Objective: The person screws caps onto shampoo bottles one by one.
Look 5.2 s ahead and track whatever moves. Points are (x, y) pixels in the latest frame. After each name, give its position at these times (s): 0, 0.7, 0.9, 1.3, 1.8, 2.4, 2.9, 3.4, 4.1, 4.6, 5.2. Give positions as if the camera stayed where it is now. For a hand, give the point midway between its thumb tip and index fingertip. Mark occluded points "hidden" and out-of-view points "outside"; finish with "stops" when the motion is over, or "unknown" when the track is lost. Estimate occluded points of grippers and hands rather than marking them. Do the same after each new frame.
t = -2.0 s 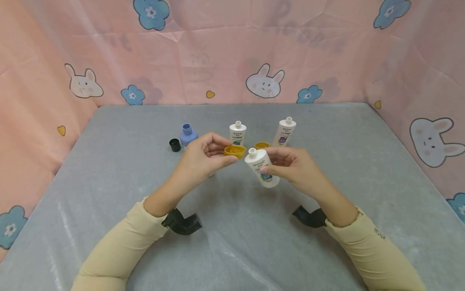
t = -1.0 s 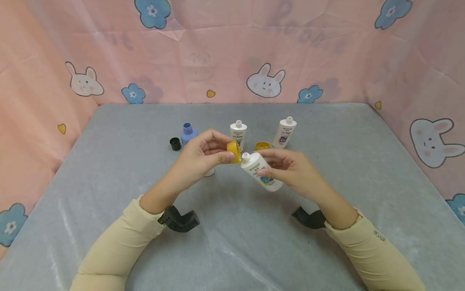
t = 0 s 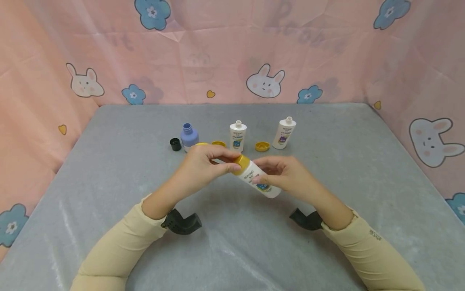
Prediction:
left hand: (248, 163) (241, 154) (244, 159) (249, 165) (251, 162) (251, 161) (252, 162) (251, 164) (250, 165) (247, 155) (251, 161)

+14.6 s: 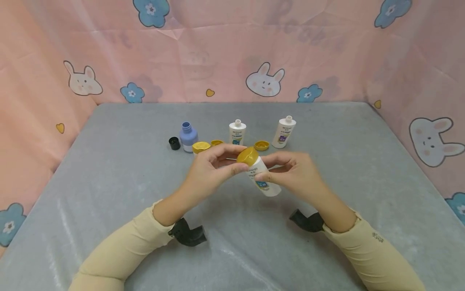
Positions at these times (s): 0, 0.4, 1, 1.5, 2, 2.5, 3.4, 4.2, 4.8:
white shampoo bottle with blue label: (262, 176) (262, 178) (260, 183) (262, 188) (258, 184) (257, 173) (257, 179) stops
yellow oval cap: (248, 157) (248, 157) (249, 160) (250, 165) (251, 164) (254, 157) (260, 166) stops
left hand: (253, 160) (253, 160) (254, 161) (255, 164) (256, 164) (257, 161) (263, 169) (265, 144) (273, 143)
right hand: (262, 170) (262, 171) (262, 175) (263, 179) (263, 177) (263, 167) (267, 174) (295, 137) (295, 128)

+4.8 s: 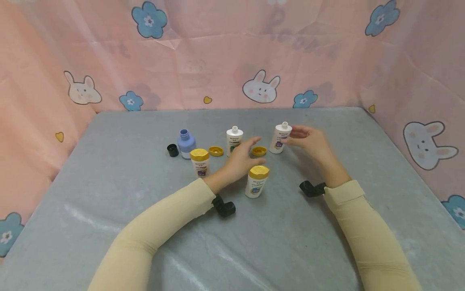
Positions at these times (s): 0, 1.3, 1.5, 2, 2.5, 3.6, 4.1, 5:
white shampoo bottle with purple label: (280, 138) (280, 139) (280, 140) (273, 135) (267, 138) (264, 144) stops
yellow oval cap: (259, 151) (262, 154) (261, 146) (251, 131) (243, 130) (246, 133) stops
left hand: (269, 148) (271, 152) (269, 146) (260, 133) (252, 128) (250, 132) (252, 138) (254, 135)
right hand: (291, 133) (285, 137) (284, 137) (276, 133) (270, 138) (264, 144) stops

